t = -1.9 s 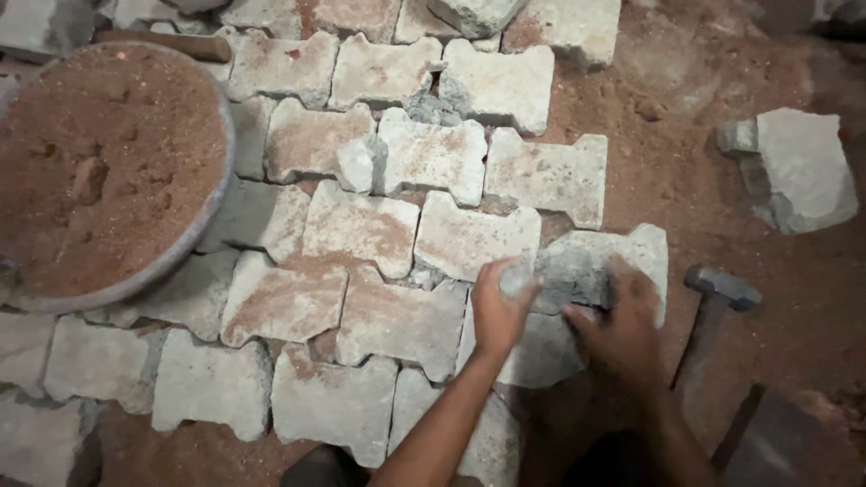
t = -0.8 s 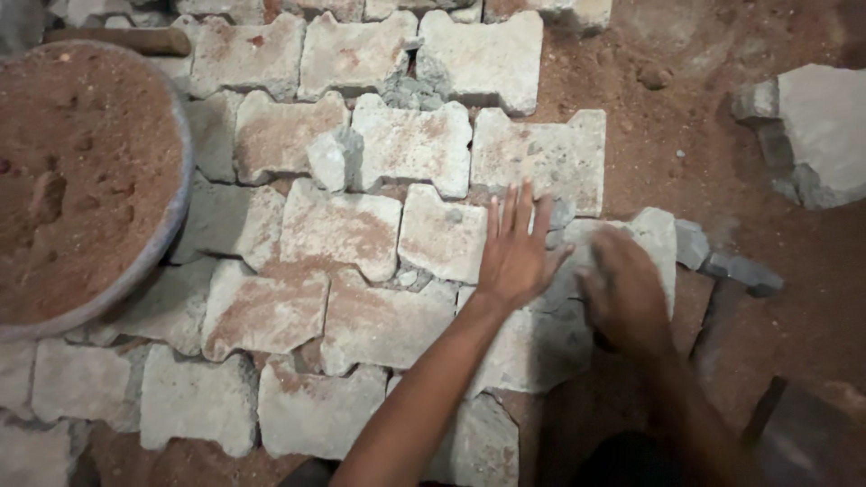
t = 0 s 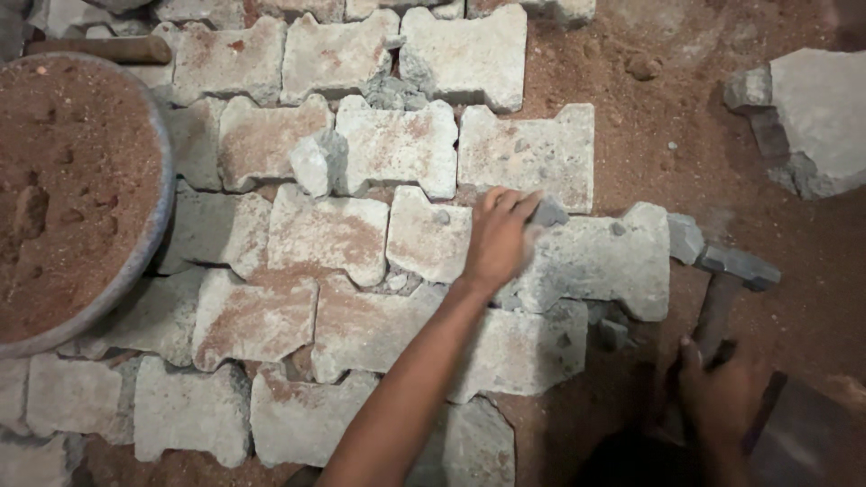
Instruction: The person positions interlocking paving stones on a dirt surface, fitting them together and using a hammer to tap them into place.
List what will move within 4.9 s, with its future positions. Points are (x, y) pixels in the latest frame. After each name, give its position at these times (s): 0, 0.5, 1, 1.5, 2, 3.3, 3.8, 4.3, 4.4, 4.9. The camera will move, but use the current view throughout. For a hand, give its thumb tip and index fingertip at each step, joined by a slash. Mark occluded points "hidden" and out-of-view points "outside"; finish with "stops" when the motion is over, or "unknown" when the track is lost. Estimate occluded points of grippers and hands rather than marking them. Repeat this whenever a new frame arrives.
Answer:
small sledge hammer with wooden handle: (717, 306) (724, 255) (571, 241) (584, 238) (563, 246) (725, 325) (708, 289) (574, 259) (555, 250) (570, 244)
small gray concrete chunk: (547, 212) (545, 215) (526, 222) (526, 222) hidden hidden hidden hidden hidden hidden
left hand: (545, 229)/(536, 197) (530, 218)/(533, 204) (482, 240)/(465, 198) (481, 233)/(474, 192) (479, 236)/(476, 193) (553, 258)/(548, 213) (536, 264)/(534, 216) (505, 243)/(488, 202) (500, 243)/(485, 202) (498, 247)/(483, 209)
right hand: (683, 346)/(731, 351) (706, 318)/(704, 294) (567, 277)/(574, 237) (578, 274)/(597, 229) (569, 276)/(573, 246) (680, 336)/(712, 328) (643, 350)/(648, 353) (565, 316)/(578, 306) (561, 303)/(562, 330) (568, 301)/(578, 302)

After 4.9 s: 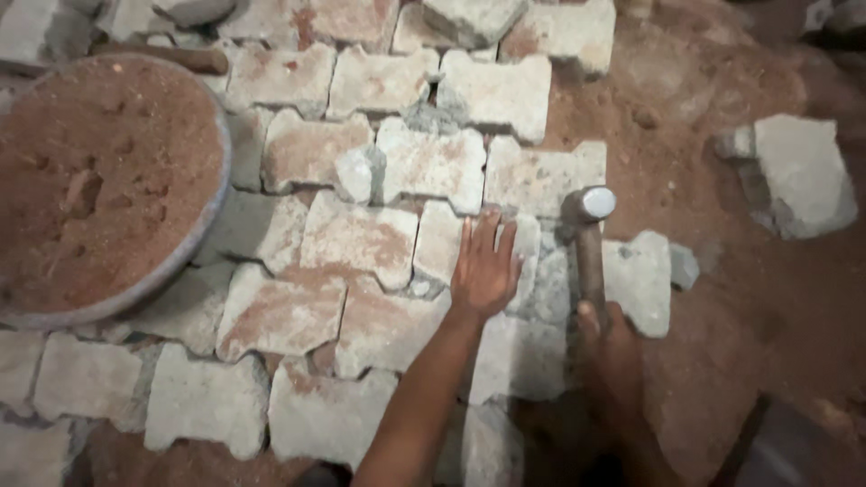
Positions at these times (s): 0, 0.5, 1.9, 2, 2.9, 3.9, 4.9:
small sledge hammer with wooden handle: (590, 254) (584, 271) (731, 349) (731, 349) (731, 349) (731, 349) (743, 350)
left hand: (520, 257)/(509, 221) (519, 258)/(509, 221) (540, 339)/(511, 316) (537, 331)/(516, 315) (530, 314)/(516, 310) (419, 298)/(415, 284) (549, 227)/(548, 215)
right hand: (584, 306)/(591, 311) (601, 304)/(586, 326) (594, 317)/(604, 310) (552, 356)/(564, 330) (551, 265)/(595, 229) (525, 309)/(523, 277) (713, 402)/(761, 390)

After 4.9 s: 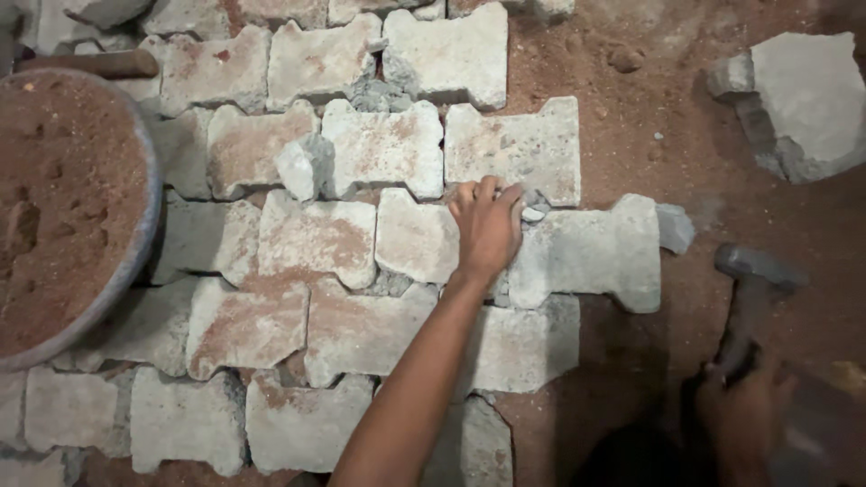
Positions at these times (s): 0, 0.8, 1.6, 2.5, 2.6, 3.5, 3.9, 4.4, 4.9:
small sledge hammer with wooden handle: (744, 314) (569, 215) (569, 209) (550, 263) (553, 255) (666, 268) (764, 284) hidden hidden
flat gray concrete shard: (674, 227) (674, 227) (674, 227) (674, 227) (674, 227) (670, 221) (668, 218) (711, 267) (711, 267)
left hand: (518, 207)/(517, 193) (455, 213)/(434, 176) (453, 209)/(435, 172) (450, 208)/(435, 174) (448, 208)/(435, 175) (447, 207)/(436, 174) (446, 205)/(434, 171) (443, 202)/(431, 166) (444, 197)/(433, 162)
right hand: (714, 370)/(766, 354) (573, 274)/(585, 231) (576, 275)/(591, 234) (585, 300)/(562, 289) (575, 299)/(560, 269) (631, 326)/(668, 305) (668, 235)/(693, 189) (749, 157)/(830, 105) (529, 55)/(585, 29)

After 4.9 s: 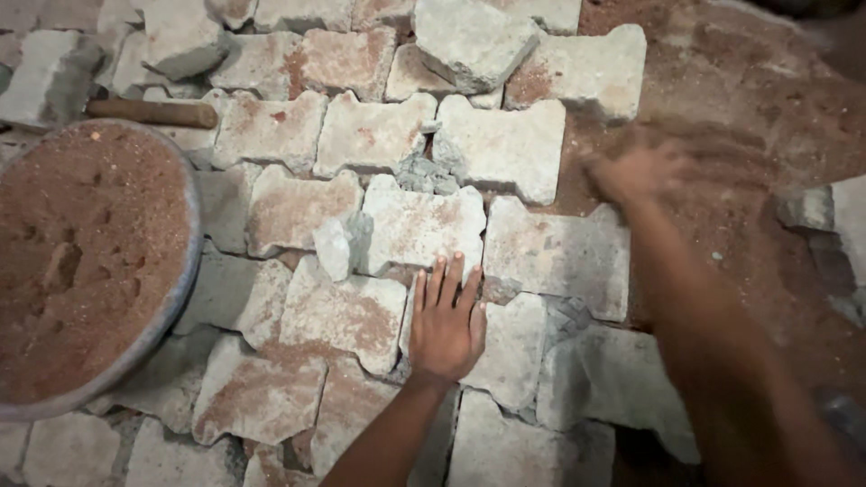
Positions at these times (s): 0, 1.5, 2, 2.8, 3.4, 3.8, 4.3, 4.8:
gray interlocking paver with chipped corner: hidden outside outside outside (644, 160) (546, 270) (551, 266) (620, 248)
left hand: (483, 307)/(476, 268) (478, 307)/(473, 270) (480, 306)/(475, 273) outside (676, 134)/(652, 129) (522, 226)/(501, 224) (452, 303)/(429, 312) (491, 195)/(458, 164)
right hand: (584, 158)/(645, 137) (733, 344)/(739, 307) (694, 277)/(701, 227) (710, 250)/(726, 212) (705, 263)/(722, 220) (711, 277)/(723, 221) (722, 258)/(735, 222) (750, 234)/(752, 209)

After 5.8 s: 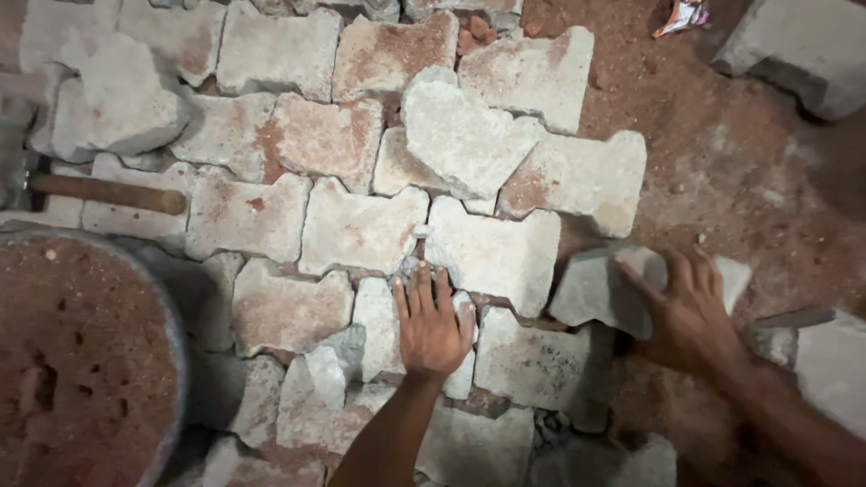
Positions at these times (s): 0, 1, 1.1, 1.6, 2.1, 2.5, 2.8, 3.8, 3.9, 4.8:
small sledge hammer with wooden handle: hidden hidden hidden hidden outside (757, 475) (647, 318) (760, 225) (812, 182) (714, 158)
right hand: (628, 351)/(617, 257) (730, 289)/(684, 278) (713, 330)/(693, 308) (704, 347)/(713, 326) (688, 409)/(710, 390) (711, 458)/(724, 438) (640, 331)/(652, 322) outside/(792, 160) outside/(805, 126) (689, 141)/(701, 164)

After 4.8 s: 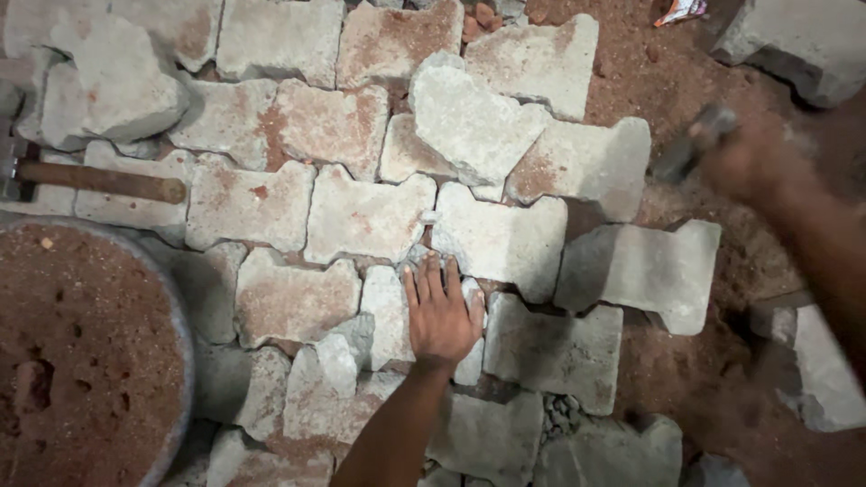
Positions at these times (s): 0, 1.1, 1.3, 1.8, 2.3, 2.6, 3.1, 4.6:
small sledge hammer with wooden handle: (724, 152) (640, 216) (624, 159) (751, 186) (723, 278) (838, 220) (827, 247) outside
left hand: (478, 294)/(447, 259) (477, 292)/(445, 254) (477, 293)/(447, 256) (478, 297)/(458, 250) (477, 294)/(458, 249) (478, 291)/(459, 248) (480, 290)/(459, 247) (394, 449)/(360, 424)
right hand: (699, 134)/(709, 158) (558, 217)/(597, 222) (551, 139)/(583, 175) (716, 196)/(717, 195) (677, 264)/(708, 244) (647, 290)/(681, 264) (683, 254)/(729, 221) outside

